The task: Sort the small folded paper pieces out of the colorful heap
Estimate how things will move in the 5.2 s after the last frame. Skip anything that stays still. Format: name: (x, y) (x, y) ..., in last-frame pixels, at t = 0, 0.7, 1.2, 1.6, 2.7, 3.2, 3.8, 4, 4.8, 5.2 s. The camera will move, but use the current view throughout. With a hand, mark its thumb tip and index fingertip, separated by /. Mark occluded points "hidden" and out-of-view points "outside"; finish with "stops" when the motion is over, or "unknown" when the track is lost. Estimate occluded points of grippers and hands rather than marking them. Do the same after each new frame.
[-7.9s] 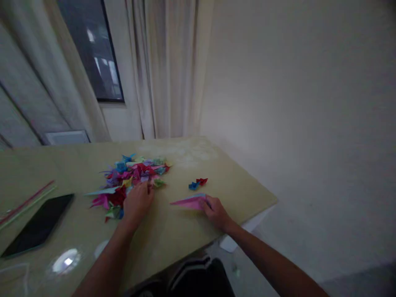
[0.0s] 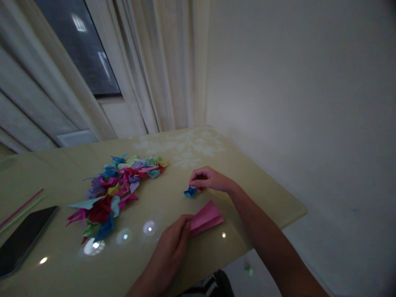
stack of pink and blue paper planes: (207, 216) (204, 226) stops
pink paper plane: (206, 221) (214, 234) stops
small magenta origami piece: (128, 199) (134, 198) (173, 189) (183, 176) (185, 188) stops
small light blue origami piece: hidden (152, 172) (152, 172) (153, 168) (178, 210) stops
small red origami piece: hidden (159, 169) (159, 169) (159, 169) (159, 174) (159, 177) (171, 185) (174, 200) stops
small yellow origami piece: (164, 163) (164, 163) (164, 163) (164, 163) (164, 163) (164, 163) (176, 176) (178, 186) (176, 192) (176, 192)
pink paper plane: hidden hidden hidden hidden hidden hidden (141, 169) (141, 169) (156, 175) (158, 175)
left hand: (192, 222)/(198, 222) (138, 197)/(136, 194) (175, 190)/(176, 194) (159, 170)/(159, 170) (169, 174)/(168, 176) (162, 176)/(164, 176) (172, 176)/(175, 177) (174, 187)/(178, 183) (157, 176)/(156, 179) (159, 176)/(160, 179)
right hand: (190, 185)/(191, 186) (187, 187)/(191, 187) (180, 195)/(177, 184) (188, 177)/(187, 178) (193, 169)/(190, 171) (194, 175)/(194, 177) stops

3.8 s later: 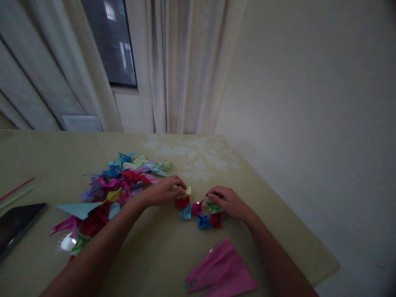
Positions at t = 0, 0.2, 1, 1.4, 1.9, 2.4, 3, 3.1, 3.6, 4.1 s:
stack of pink and blue paper planes: (215, 264) (215, 264) (215, 264) (215, 264) (215, 264) (215, 264) (215, 264) (223, 263) (219, 257) (218, 252)
pink paper plane: (233, 281) (233, 281) (233, 281) (233, 281) (233, 281) (233, 281) (233, 281) (238, 281) (234, 273) (230, 269)
small red origami piece: (181, 202) (184, 223) stops
small yellow origami piece: (187, 191) (190, 206) (188, 214) stops
pink paper plane: (152, 178) (152, 178) (168, 189) (170, 189) (174, 176) (208, 189) (253, 284) outside (248, 288) (239, 275)
left hand: (184, 192)/(185, 192) (186, 206)/(189, 201) (164, 186)/(162, 189) (167, 186)/(167, 190) (171, 177)/(172, 176) (191, 170)/(191, 162) (209, 265)/(210, 260) (218, 291)/(222, 289) (219, 293)/(226, 287) (207, 284)/(218, 273)
right hand: (208, 195)/(206, 199) (208, 195)/(206, 199) (207, 195)/(205, 198) (207, 195)/(205, 199) (206, 194)/(206, 199) (210, 188)/(208, 195) (222, 233)/(210, 218) (220, 222)/(211, 210) (215, 212)/(210, 202) (214, 209)/(209, 200)

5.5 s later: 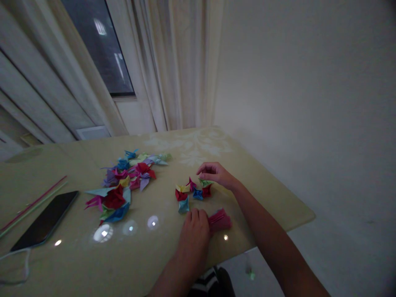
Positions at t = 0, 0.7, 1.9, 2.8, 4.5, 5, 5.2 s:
stack of pink and blue paper planes: (218, 220) (215, 218) (205, 224) (197, 223) stops
red origami butterfly: (145, 169) (145, 169) (145, 169) (154, 163) (199, 160) stops
lavender origami butterfly: (144, 181) (144, 181) (144, 181) (147, 160) (183, 173) (201, 160) (201, 160)
left hand: (204, 229)/(206, 223) (197, 229)/(208, 216) (194, 224)/(199, 211) (152, 158)/(154, 159) (197, 171)/(197, 169) unknown
right hand: (198, 178)/(198, 177) (198, 178)/(198, 176) (198, 178)/(198, 177) (196, 168)/(197, 170) (196, 168)/(198, 170) (208, 159)/(211, 159) (207, 160)/(210, 160)

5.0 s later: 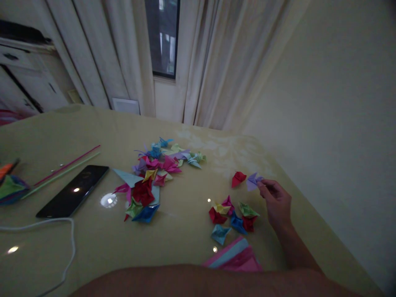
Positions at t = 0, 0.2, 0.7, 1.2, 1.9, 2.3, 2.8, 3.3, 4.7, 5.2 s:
lavender origami butterfly: (253, 181) (252, 182) (256, 182) (252, 184) (247, 179) stops
pale blue origami butterfly: (194, 162) (194, 162) (201, 168) (208, 174) (229, 178) stops
light green origami butterfly: (200, 158) (200, 158) (200, 158) (200, 158) (200, 158) (208, 162) (220, 176) stops
lavender paper plane: (181, 155) (181, 155) (181, 155) (181, 155) (181, 155) (181, 155) (186, 154) (205, 137) (242, 274) (242, 274)
magenta origami butterfly: hidden hidden hidden hidden hidden hidden hidden (179, 172) (184, 177) (214, 167)
right hand: (259, 182)/(260, 182) (257, 182)/(258, 182) (259, 181)/(260, 183) (255, 182)/(254, 183) (252, 182)/(250, 180) stops

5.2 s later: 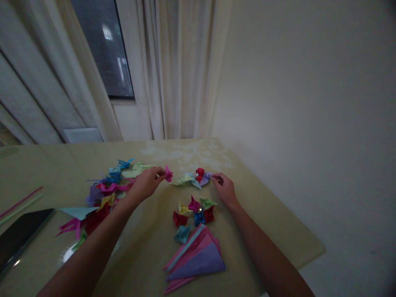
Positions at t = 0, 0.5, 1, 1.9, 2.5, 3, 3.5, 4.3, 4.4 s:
pink origami butterfly: hidden (136, 176) (182, 184) (176, 180) (159, 184) stops
pale green origami crane: (137, 170) (137, 170) (137, 170) (137, 170) (142, 169) (156, 155) (183, 157) stops
blue origami butterfly: hidden hidden (112, 177) (112, 177) (112, 177) (112, 177) (136, 178) (188, 180) (192, 186)
left hand: (164, 176)/(166, 175) (137, 180)/(139, 179) (185, 193)/(196, 178) (176, 175)/(178, 173) (145, 181)/(146, 181) (156, 163)/(159, 162) (126, 178)/(124, 174) (183, 183)/(188, 187) (190, 190)/(194, 193)
right hand: (213, 178)/(211, 178) (212, 178)/(211, 177) (201, 185)/(199, 183) (202, 186)/(200, 179) (213, 176)/(212, 174) (212, 176)/(210, 175) (211, 177)/(211, 176) (198, 189)/(196, 180) (197, 190)/(195, 186)

